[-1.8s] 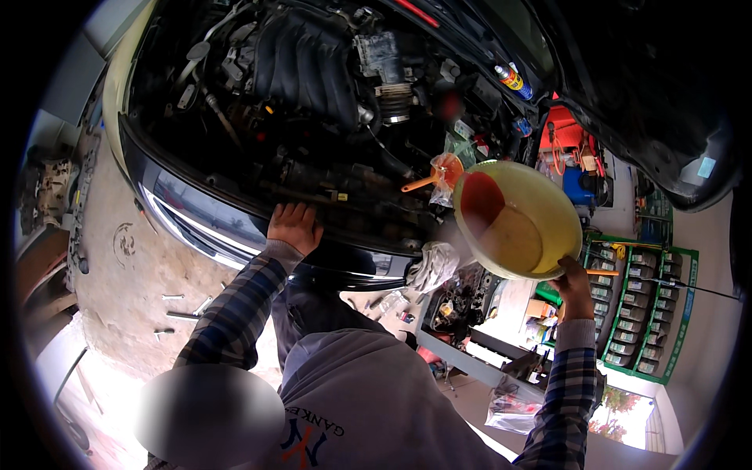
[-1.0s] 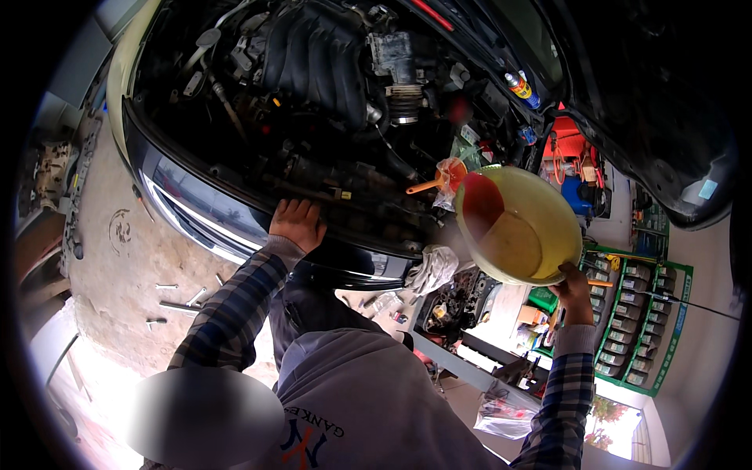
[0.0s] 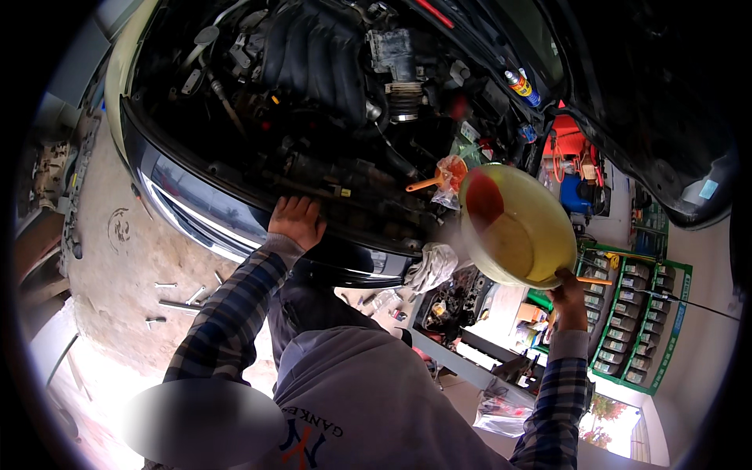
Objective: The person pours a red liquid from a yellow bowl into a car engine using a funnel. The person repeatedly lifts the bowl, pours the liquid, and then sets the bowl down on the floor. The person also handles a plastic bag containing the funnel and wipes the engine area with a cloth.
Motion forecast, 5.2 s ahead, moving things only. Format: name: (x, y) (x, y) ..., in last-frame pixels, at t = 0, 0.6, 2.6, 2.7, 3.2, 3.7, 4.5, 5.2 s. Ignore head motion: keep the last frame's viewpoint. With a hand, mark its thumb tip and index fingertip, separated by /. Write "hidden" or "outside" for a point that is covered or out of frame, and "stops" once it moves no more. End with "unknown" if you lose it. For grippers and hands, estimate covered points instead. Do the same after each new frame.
yellow plastic bowl: (517, 227) (505, 261) (468, 313) (468, 312) (470, 300) (461, 294) stops
left hand: (319, 219)/(315, 204) (313, 215)/(311, 199) (415, 279)/(403, 256) (386, 253)/(378, 231) (323, 212)/(315, 200) (318, 211)/(308, 206) stops
right hand: (558, 270)/(555, 268) (527, 319)/(522, 312) (462, 369)/(459, 355) (462, 369)/(456, 354) (458, 361)/(448, 348) (457, 356)/(444, 342) (452, 353)/(440, 341) (450, 352)/(439, 343)

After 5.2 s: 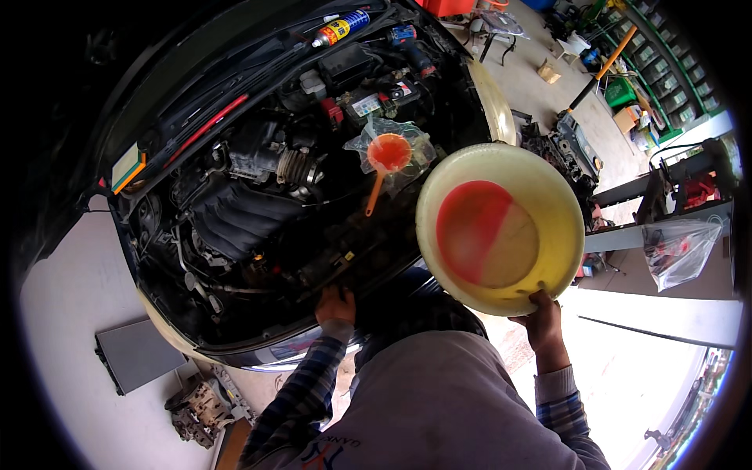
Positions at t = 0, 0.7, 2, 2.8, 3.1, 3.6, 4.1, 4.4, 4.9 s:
left hand: (345, 288)/(338, 290) (344, 288)/(337, 290) (344, 289)/(337, 288) (314, 244)/(310, 231) (328, 185)/(332, 184) (363, 164)/(364, 175) (360, 168)/(363, 172) (357, 166)/(355, 167) (364, 165)/(359, 168)
right hand: (536, 293)/(522, 291) (536, 293)/(521, 290) (535, 294)/(524, 286) (524, 284)/(515, 276) (523, 285)/(515, 279) (533, 292)/(522, 283) stops

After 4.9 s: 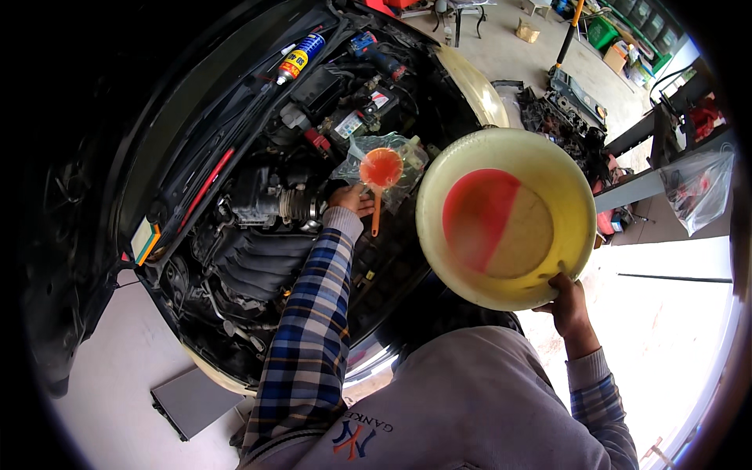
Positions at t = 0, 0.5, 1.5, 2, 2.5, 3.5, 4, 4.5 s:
yellow plastic bowl: (505, 220) (505, 219) (505, 220) (505, 218) (505, 219) (504, 218) (503, 216) (509, 205)
left hand: (362, 184)/(358, 187) (360, 182)/(359, 181) (358, 186)/(356, 186) (356, 181)/(355, 182) (354, 180)/(353, 181) (367, 192)/(362, 186) (351, 196)/(345, 191) (359, 305)/(350, 294)
right hand: (556, 277)/(544, 272) (557, 276)/(543, 273) (557, 278)/(543, 274) (557, 275)/(542, 273) (557, 275)/(544, 271) (557, 275)/(544, 273) (557, 271)/(545, 270) (576, 247)/(558, 244)

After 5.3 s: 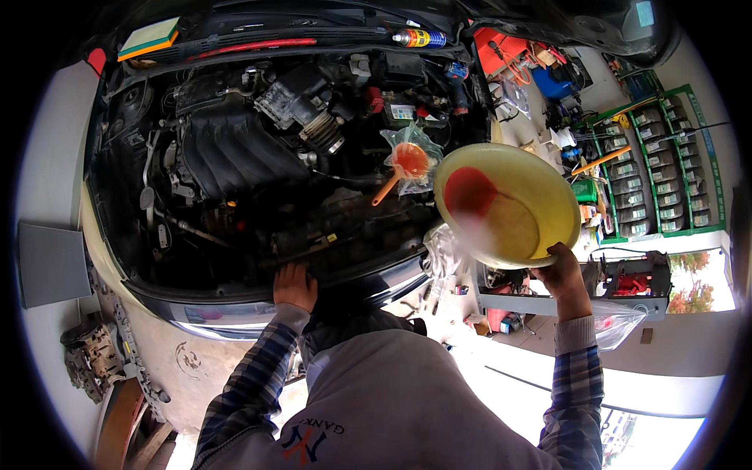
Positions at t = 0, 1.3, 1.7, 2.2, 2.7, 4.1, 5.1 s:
yellow plastic bowl: (508, 206) (498, 178) (501, 172) (498, 168) (499, 166) (516, 275) (519, 294)
left hand: (310, 278)/(305, 265) (318, 280)/(312, 268) (319, 278)/(311, 266) (321, 277)/(313, 268) (320, 276)/(313, 267) (295, 275)/(288, 264) (319, 289)/(308, 270)
right hand: (551, 245)/(541, 239) (549, 202)/(541, 198) (554, 200)/(545, 193) (556, 193)/(545, 191) (558, 190)/(545, 186) (540, 326)/(531, 316) (520, 333)/(513, 326)

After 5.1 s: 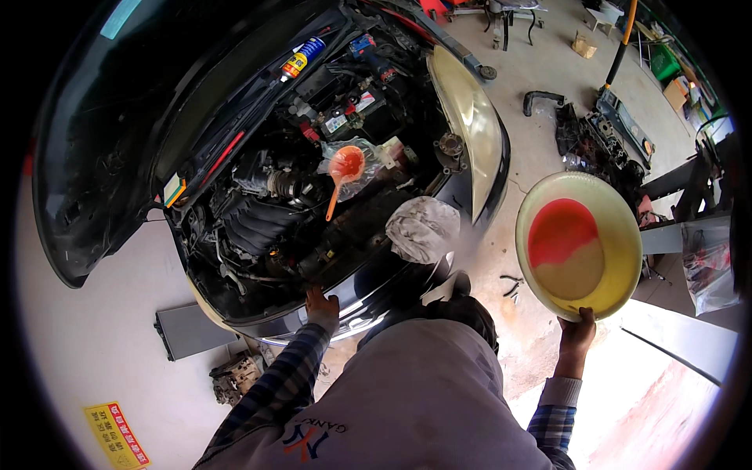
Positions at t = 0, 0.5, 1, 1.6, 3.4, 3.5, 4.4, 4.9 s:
yellow plastic bowl: (578, 247) (561, 258) (541, 241) (528, 224) hidden hidden hidden hidden
left hand: (330, 297)/(320, 284) (323, 274)/(316, 269) (300, 273)/(301, 273) (315, 244)/(308, 244) (348, 180)/(332, 183) (351, 177)/(338, 182) (336, 184)/(333, 184) (334, 183)/(331, 183)
right hand: (586, 307)/(580, 295) (562, 304)/(559, 296) (535, 272)/(536, 271) (528, 251)/(529, 251) (395, 145)/(401, 131) (373, 146)/(379, 129) (365, 143)/(368, 139) (368, 142)/(371, 139)

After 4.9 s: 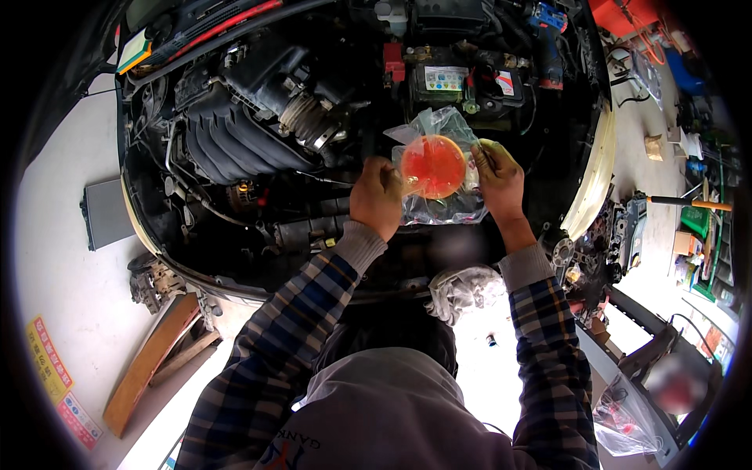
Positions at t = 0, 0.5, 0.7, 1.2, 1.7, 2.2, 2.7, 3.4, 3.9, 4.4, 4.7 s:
left hand: (393, 172)/(387, 168) (383, 169)/(375, 166) (384, 170)/(378, 167) (388, 172)/(387, 159) (381, 167)/(380, 163) (389, 169)/(394, 148) (403, 157)/(393, 153) (384, 152)/(374, 154) (380, 152)/(370, 154) (388, 153)/(378, 152) (396, 157)/(387, 149)
right hand: (473, 150)/(476, 144) (476, 151)/(478, 150) (475, 153)/(475, 153) (472, 159)/(470, 158) (483, 166)/(478, 162) (479, 164)/(473, 159) (474, 158)/(470, 158) (483, 164)/(477, 159) (486, 162)/(478, 162) (481, 160)/(475, 160) (475, 160)/(474, 155)

